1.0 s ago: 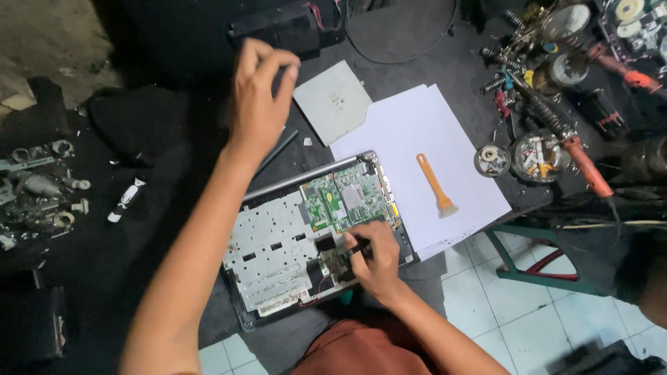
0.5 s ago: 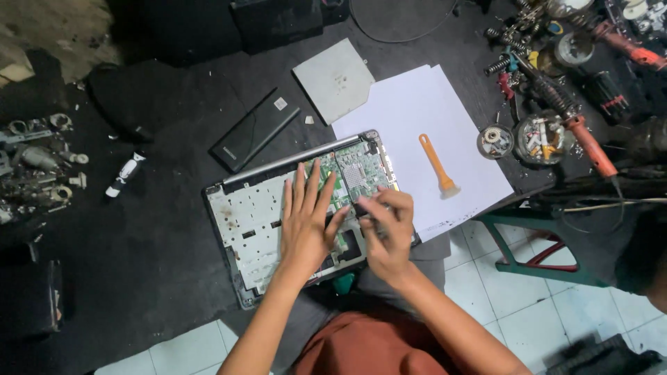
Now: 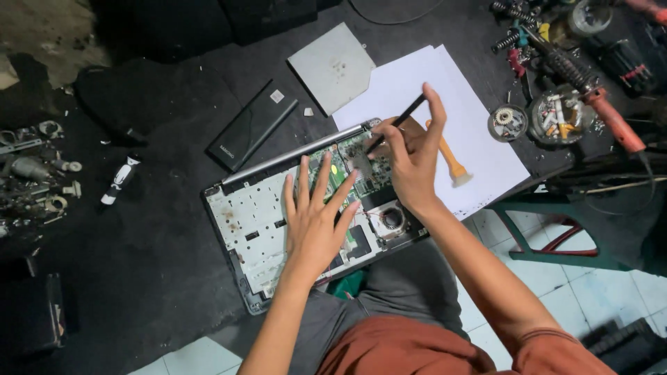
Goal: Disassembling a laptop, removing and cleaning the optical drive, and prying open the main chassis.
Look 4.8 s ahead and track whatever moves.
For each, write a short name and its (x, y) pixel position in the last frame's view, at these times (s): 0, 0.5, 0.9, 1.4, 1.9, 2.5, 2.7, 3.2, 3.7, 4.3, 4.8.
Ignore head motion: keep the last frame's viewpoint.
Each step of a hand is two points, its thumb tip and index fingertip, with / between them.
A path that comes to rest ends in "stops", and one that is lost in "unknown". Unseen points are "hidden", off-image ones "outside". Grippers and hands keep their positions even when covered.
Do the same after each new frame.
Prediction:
black precision screwdriver: (397, 122) (360, 131) (356, 135) (353, 141) (345, 148) (361, 136) (360, 136) (365, 130) (362, 133) (364, 128) (391, 115)
left hand: (361, 202)/(354, 169) (358, 201)/(355, 172) (357, 201)/(355, 174) (355, 201)/(354, 173) (355, 202)/(354, 176) (354, 198)/(353, 172) (354, 198)/(354, 173) (354, 199)/(353, 173) (355, 200)/(354, 176) (354, 199)/(353, 174) (343, 179)/(340, 157)
right hand: (386, 125)/(429, 86) (353, 140)/(374, 101) (347, 147)/(359, 110) (349, 148)/(354, 120) (344, 153)/(344, 128) (350, 144)/(364, 114) (351, 141)/(364, 114) (357, 139)/(370, 109) (351, 143)/(371, 110) (358, 138)/(383, 102) (378, 125)/(423, 86)

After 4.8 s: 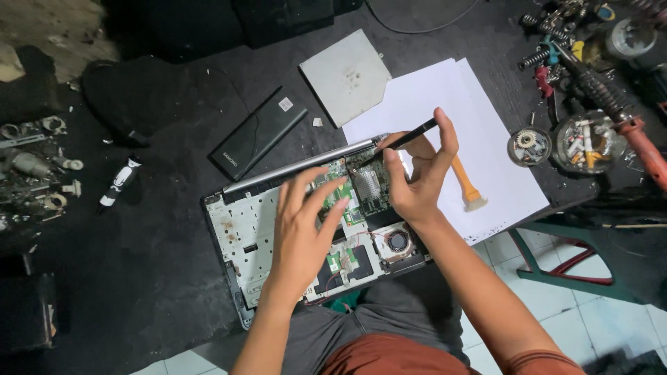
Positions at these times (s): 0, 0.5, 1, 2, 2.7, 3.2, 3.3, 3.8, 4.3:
black precision screwdriver: (404, 140) (431, 136) (422, 136) (416, 187) (404, 196) (398, 199) (397, 199) (404, 197) (409, 194)
left hand: (348, 202)/(347, 178) (354, 145)/(349, 141) (354, 102)/(338, 101) (373, 212)/(371, 175) stops
right hand: (390, 148)/(442, 112) (416, 142)/(480, 113) (406, 144)/(468, 111) (402, 186)/(452, 163) (394, 197)/(422, 184) (392, 199)/(410, 186) (388, 200)/(410, 186) (398, 198)/(426, 186) (401, 198)/(429, 185)

